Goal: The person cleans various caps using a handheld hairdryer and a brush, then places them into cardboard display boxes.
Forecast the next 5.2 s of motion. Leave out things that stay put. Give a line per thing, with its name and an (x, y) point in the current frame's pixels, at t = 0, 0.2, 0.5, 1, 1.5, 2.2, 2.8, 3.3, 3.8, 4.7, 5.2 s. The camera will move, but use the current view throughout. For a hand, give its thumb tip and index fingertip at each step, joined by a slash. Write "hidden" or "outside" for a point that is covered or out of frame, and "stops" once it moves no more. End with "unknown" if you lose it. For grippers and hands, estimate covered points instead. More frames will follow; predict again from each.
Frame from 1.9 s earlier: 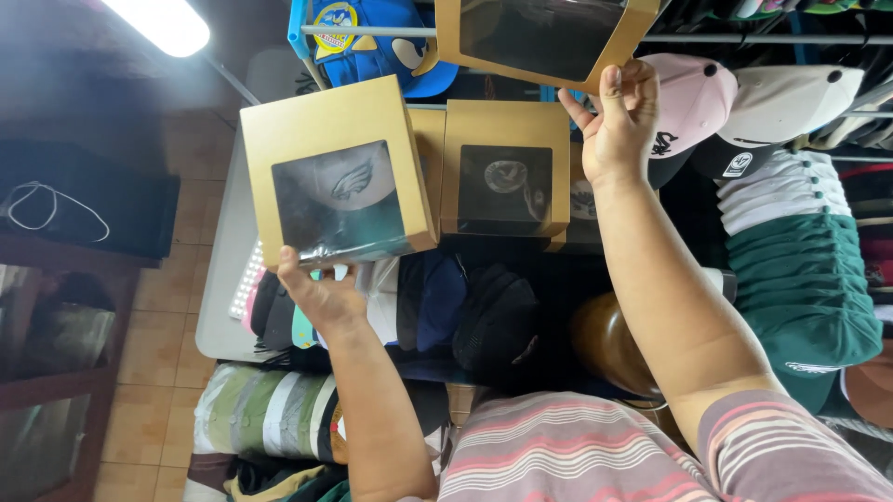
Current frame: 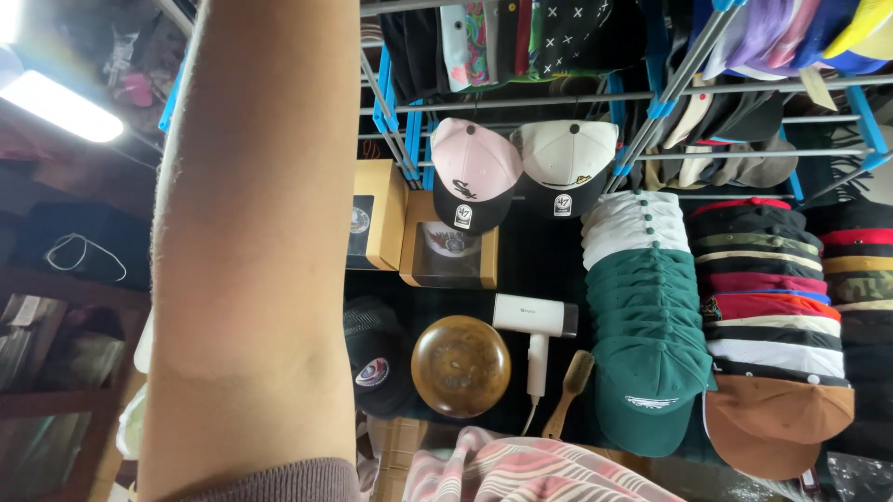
black mesh cap with round logo: (374, 356) (374, 356) (374, 356) (374, 356) (377, 353) (359, 357) (421, 468) (527, 439) (463, 387) (453, 391) (453, 384)
left hand: (378, 47)/(364, 2) (406, 122)/(396, 77) (379, 332)/(386, 328) (356, 398)/(329, 398) (371, 401)/(354, 400) (327, 401)/(325, 400) outside/(365, 496) (456, 394)/(464, 382) (447, 319)/(450, 317) (465, 323)/(482, 336) (469, 321)/(486, 344)

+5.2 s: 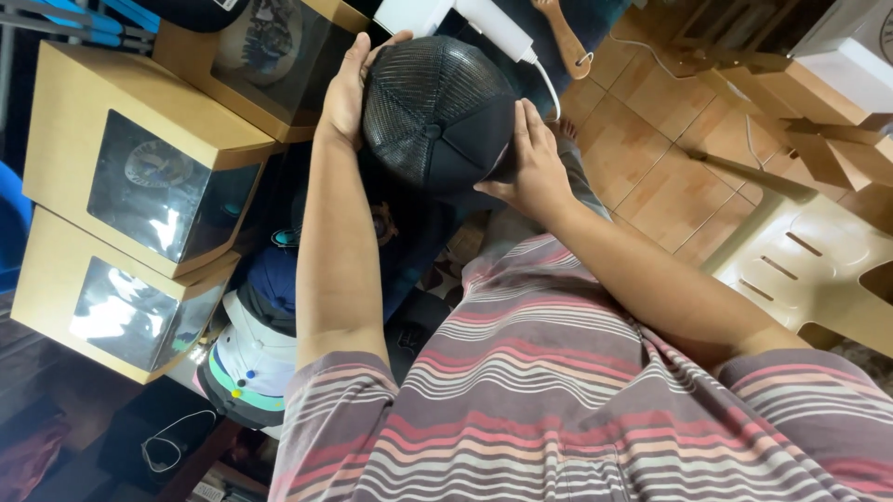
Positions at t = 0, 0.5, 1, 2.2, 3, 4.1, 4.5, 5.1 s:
black mesh cap with round logo: (438, 114) (433, 123) (434, 117) (552, 83) hidden hidden hidden hidden
left hand: (363, 35)/(414, 37) (333, 132)/(360, 103) (466, 184)/(446, 179) (836, 71)/(839, 62) (701, 3)/outside outside outside outside
right hand: (476, 189)/(519, 100) (493, 180)/(521, 96) (484, 181)/(510, 66) outside/(885, 85) (714, 18)/(721, 4) (692, 25)/(709, 13) (689, 24)/(707, 7) (687, 25)/(706, 3)

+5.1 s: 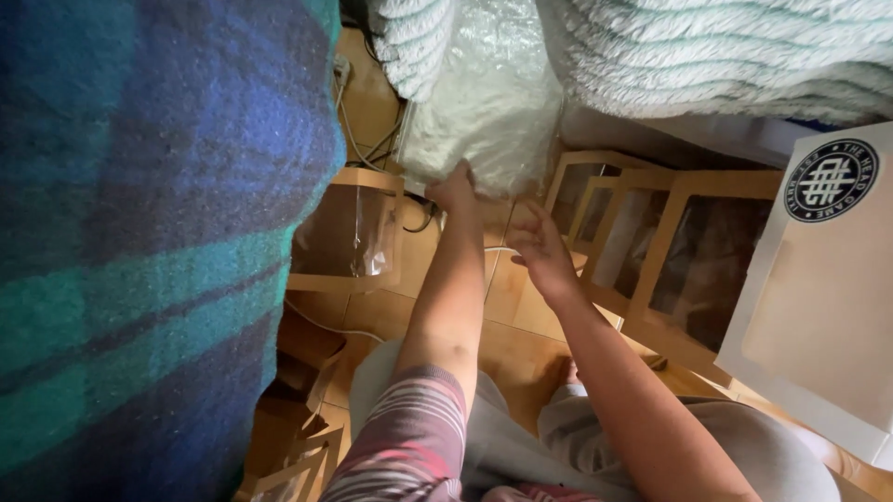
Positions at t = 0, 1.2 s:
clear plastic bag: (481, 105) (461, 120)
left hand: (471, 162)/(441, 177) (488, 148)/(469, 149)

